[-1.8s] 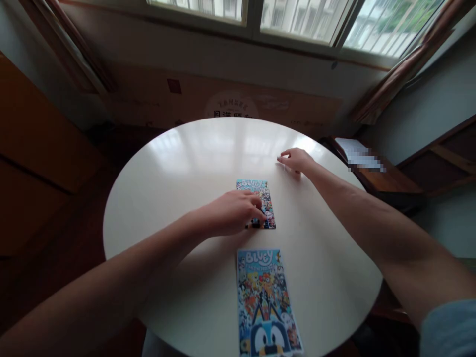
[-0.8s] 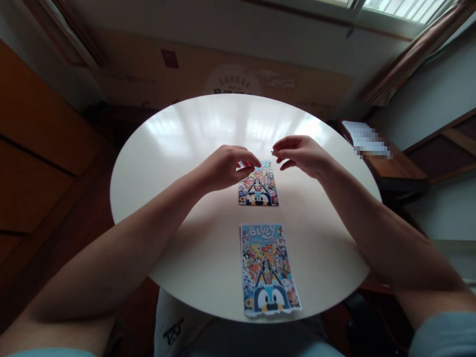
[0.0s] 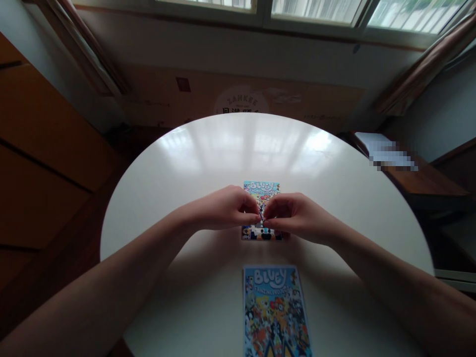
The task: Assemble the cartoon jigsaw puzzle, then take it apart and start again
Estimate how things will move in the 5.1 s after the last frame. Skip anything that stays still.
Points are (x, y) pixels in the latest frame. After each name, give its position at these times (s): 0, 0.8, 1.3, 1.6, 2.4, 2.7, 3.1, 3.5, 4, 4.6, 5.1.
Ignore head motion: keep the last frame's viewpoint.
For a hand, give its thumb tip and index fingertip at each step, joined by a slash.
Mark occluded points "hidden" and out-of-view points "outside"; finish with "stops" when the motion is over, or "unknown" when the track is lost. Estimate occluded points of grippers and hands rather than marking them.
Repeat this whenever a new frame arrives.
small jigsaw piece: (263, 217) (261, 225) (262, 225) (262, 223) (265, 225) (265, 227) (259, 223) (262, 218) stops
left hand: (259, 221)/(256, 228) (251, 223)/(249, 229) (250, 224)/(254, 227) (251, 223)/(255, 227) (254, 229)/(254, 233) (254, 229)/(255, 231) (249, 228)/(255, 231) (246, 223)/(255, 224) (257, 231)/(257, 225) (257, 232)/(259, 223) (253, 229)/(256, 223)
right hand: (265, 226)/(265, 223) (271, 229)/(265, 233) (272, 229)/(267, 233) (273, 228)/(267, 231) (278, 228)/(270, 231) (279, 228)/(270, 230) (272, 227)/(263, 227) (276, 221)/(266, 223) stops

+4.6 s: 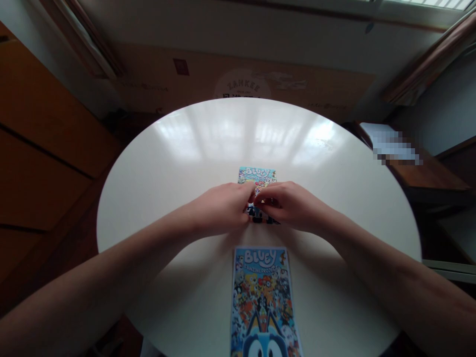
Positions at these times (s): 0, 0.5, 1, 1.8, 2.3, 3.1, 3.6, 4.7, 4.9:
small jigsaw piece: (254, 203) (254, 202) (253, 202) (254, 202) (251, 208) (260, 195) (259, 183) (258, 208) (258, 216)
left hand: (248, 216)/(250, 208) (245, 213)/(247, 207) (250, 214)/(242, 215) (251, 217)/(239, 219) (249, 215)/(242, 217) (258, 206)/(261, 202) (254, 181)/(254, 180) (246, 181)/(250, 180) (243, 188)/(249, 188)
right hand: (266, 208)/(257, 211) (265, 208)/(256, 210) (264, 208)/(256, 210) (264, 209)/(256, 211) (259, 214)/(252, 215) (265, 200)/(260, 200) (267, 189)/(263, 187) (264, 213)/(261, 215) (265, 220)/(260, 223)

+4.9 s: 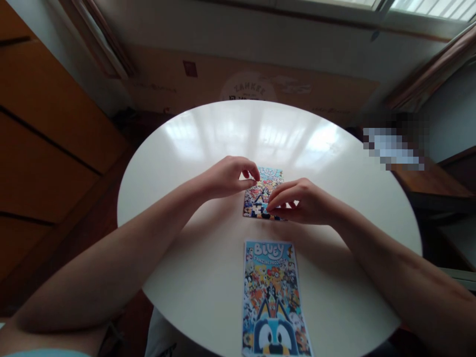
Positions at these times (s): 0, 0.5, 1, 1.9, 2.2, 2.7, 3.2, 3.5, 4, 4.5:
small jigsaw piece: (268, 209) (258, 206) (256, 206) hidden hidden hidden hidden hidden hidden hidden
left hand: (253, 183)/(258, 184) (249, 194)/(256, 198) (255, 203)/(254, 199) (252, 200)/(253, 197) (265, 190)/(268, 177) (284, 193)/(272, 170) (285, 196)/(275, 172) (267, 163)/(273, 148) (235, 150)/(242, 145) (264, 200)/(255, 177)
right hand: (274, 214)/(269, 216) (264, 211)/(259, 213) (265, 211)/(257, 214) (280, 207)/(269, 209) (298, 160)/(290, 159) (305, 151)/(297, 151) (305, 152)/(297, 152) (306, 153)/(299, 151) (286, 167)/(277, 164) (262, 199)/(262, 176)

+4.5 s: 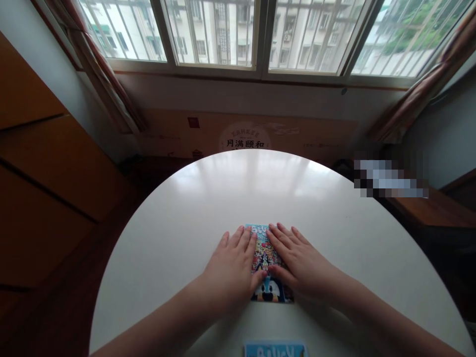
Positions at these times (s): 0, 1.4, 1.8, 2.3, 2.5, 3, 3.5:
Bluey cartoon jigsaw puzzle: (264, 261) (263, 258) (294, 245) (353, 213) (353, 211) (351, 201) (354, 201)
left hand: (269, 271)/(257, 237) (227, 204)/(223, 222) (227, 204)/(220, 223) (225, 204)/(220, 218) (226, 205)/(221, 218) (225, 205)/(221, 216) (225, 204)/(221, 214)
right hand: (267, 269)/(265, 234) (238, 256)/(250, 227) (275, 245)/(276, 218) (344, 210)/(342, 194) (335, 215)/(339, 202) (329, 203)/(333, 190) outside/(238, 337)

